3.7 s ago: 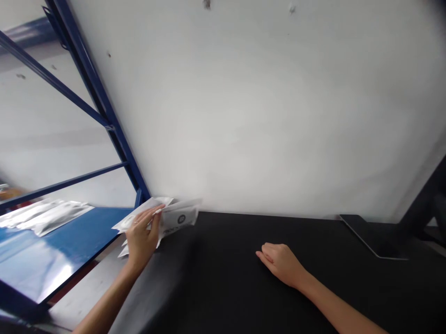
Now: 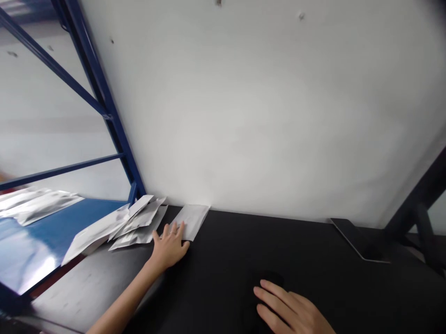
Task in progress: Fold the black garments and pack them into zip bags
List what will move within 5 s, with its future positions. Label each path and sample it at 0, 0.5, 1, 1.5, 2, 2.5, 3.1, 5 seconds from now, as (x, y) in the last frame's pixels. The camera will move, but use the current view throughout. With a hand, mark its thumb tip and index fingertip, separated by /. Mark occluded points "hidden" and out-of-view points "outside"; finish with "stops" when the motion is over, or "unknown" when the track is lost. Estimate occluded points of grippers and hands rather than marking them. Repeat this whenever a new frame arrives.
black garment: (265, 297) (248, 304) (245, 307) (252, 320) (253, 320) (274, 300) (267, 261) (266, 305)
left hand: (183, 241)/(186, 224) (238, 301)/(242, 294) (232, 309)/(228, 293) (222, 298)/(224, 286) (239, 290)/(235, 285) (227, 276)/(224, 267) (232, 226)/(229, 223) (159, 242)/(165, 229)
right hand: (275, 327)/(258, 311) (269, 331)/(251, 319) outside/(259, 286) (274, 315)/(271, 283) (254, 319)/(246, 298) (330, 291)/(327, 275) (303, 248)/(302, 249) outside/(290, 290)

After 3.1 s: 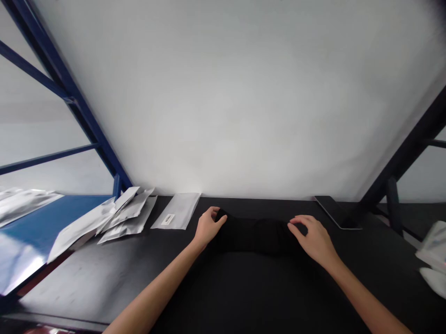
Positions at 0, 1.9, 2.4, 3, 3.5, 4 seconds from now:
frosted zip bag with logo: (81, 229) (81, 229) (117, 222) (160, 214) (258, 269) (255, 252)
black garment: (256, 238) (255, 274) stops
left hand: (223, 210)/(220, 207) (150, 230)/(156, 217) unknown
right hand: (288, 223)/(288, 224) (289, 301)/(277, 260) (287, 299)/(276, 258) (277, 268)/(269, 244) (283, 260)/(291, 275) (291, 254)/(298, 229)

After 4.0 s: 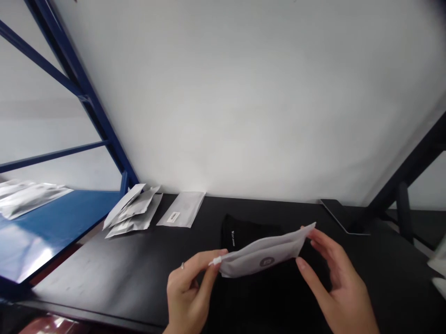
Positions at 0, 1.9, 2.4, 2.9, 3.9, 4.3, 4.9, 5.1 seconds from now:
frosted zip bag with logo: (265, 253) (244, 287) (238, 294) (259, 288) (177, 208) stops
black garment: hidden hidden hidden (246, 314) (264, 276) (239, 289) (237, 282) (243, 288)
right hand: (298, 257)/(305, 232) (285, 296)/(270, 288) (254, 305)/(242, 302) (259, 301)/(256, 316) (283, 286)/(263, 270) (259, 292)/(244, 281) (248, 287)/(246, 255) (272, 279)/(267, 258)

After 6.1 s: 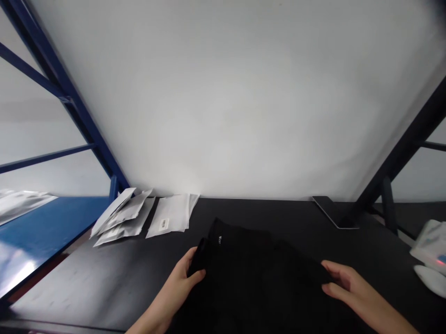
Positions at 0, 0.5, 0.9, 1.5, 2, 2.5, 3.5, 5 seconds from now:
frosted zip bag with logo: (128, 211) (128, 211) (128, 211) (128, 211) (128, 211) (128, 211) (144, 211) (241, 309)
black garment: (261, 288) (261, 279) (260, 272) (265, 275) (259, 277) (259, 267) (254, 255) (254, 255)
left hand: (208, 268)/(208, 246) (224, 244)/(223, 234) (224, 217)/(223, 217) (207, 228)/(205, 230) (219, 312)/(229, 270) (228, 292)/(237, 255) (146, 217)/(156, 209) unknown

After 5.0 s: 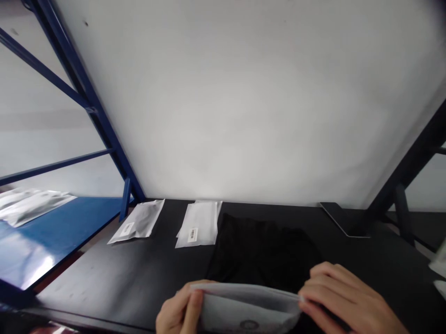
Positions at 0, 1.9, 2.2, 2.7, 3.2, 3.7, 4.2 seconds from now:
frosted zip bag with logo: (247, 309) hidden (198, 240) (191, 219) stops
black garment: hidden hidden (319, 218) (291, 231) (278, 242) (247, 252) (244, 256)

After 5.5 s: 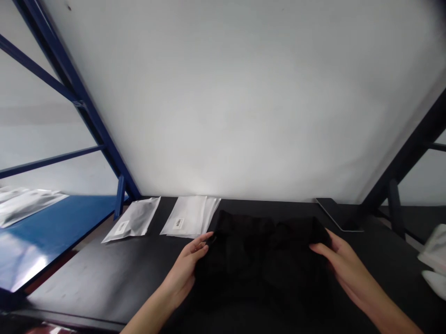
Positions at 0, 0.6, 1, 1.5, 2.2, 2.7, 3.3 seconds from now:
black garment: (265, 264) (264, 275) (267, 269) (261, 263) (265, 270) (265, 269) (259, 270)
left hand: (215, 248)/(213, 235) (222, 250)/(220, 240) (225, 252)/(234, 222) (224, 219)/(224, 218) (223, 252)/(216, 224) (214, 254)/(212, 236) (226, 283)/(236, 252)
right hand: (305, 243)/(298, 232) (303, 253)/(298, 245) (312, 261)/(299, 228) (303, 230)/(301, 235) (310, 256)/(308, 237) (315, 263)/(311, 247) (278, 289)/(273, 252)

